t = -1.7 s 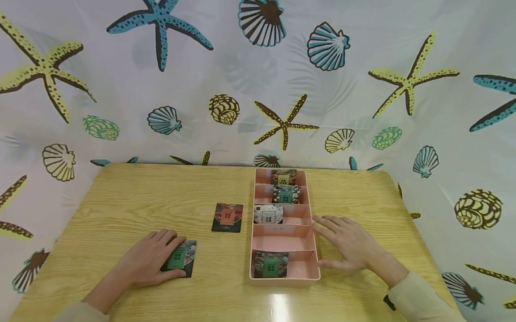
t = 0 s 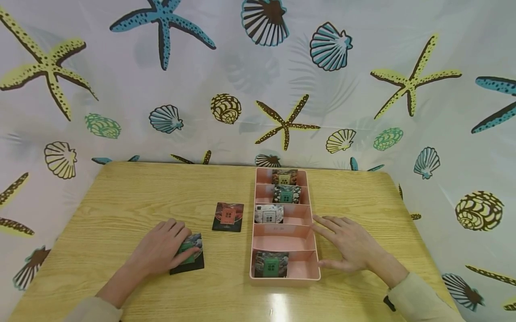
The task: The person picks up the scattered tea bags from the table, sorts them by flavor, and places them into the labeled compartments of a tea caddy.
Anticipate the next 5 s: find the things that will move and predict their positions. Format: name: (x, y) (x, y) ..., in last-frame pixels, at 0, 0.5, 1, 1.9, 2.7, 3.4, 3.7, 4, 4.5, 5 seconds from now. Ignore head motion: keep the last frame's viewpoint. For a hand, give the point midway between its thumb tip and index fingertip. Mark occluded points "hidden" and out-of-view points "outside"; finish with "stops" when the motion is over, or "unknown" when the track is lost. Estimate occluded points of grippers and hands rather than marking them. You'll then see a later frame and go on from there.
green tea bag: (187, 253) (191, 252) (205, 248) (234, 247) (270, 254) (274, 264) stops
left hand: (189, 234) (189, 234) (200, 236) (221, 237) (255, 240) (264, 254) (260, 249) (248, 240) (229, 222) (225, 211)

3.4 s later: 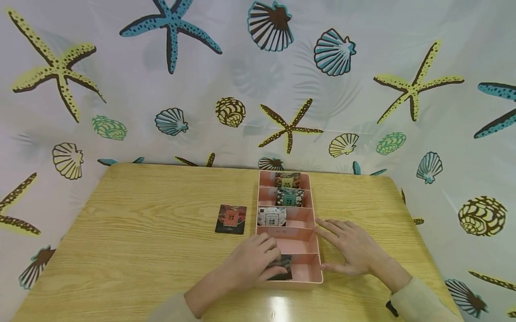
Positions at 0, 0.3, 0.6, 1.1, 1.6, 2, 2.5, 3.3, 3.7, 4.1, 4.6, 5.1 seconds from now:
red and black tea bag: (231, 219) (231, 219) (231, 219) (231, 219) (231, 219) (233, 219) (232, 219) (228, 221) (228, 221) (232, 213) (245, 210) (263, 218)
left hand: (267, 256) (263, 251) (251, 242) (232, 224) (228, 213) (226, 210) (226, 210) (221, 210) (219, 208) (220, 203) (229, 199) (245, 206)

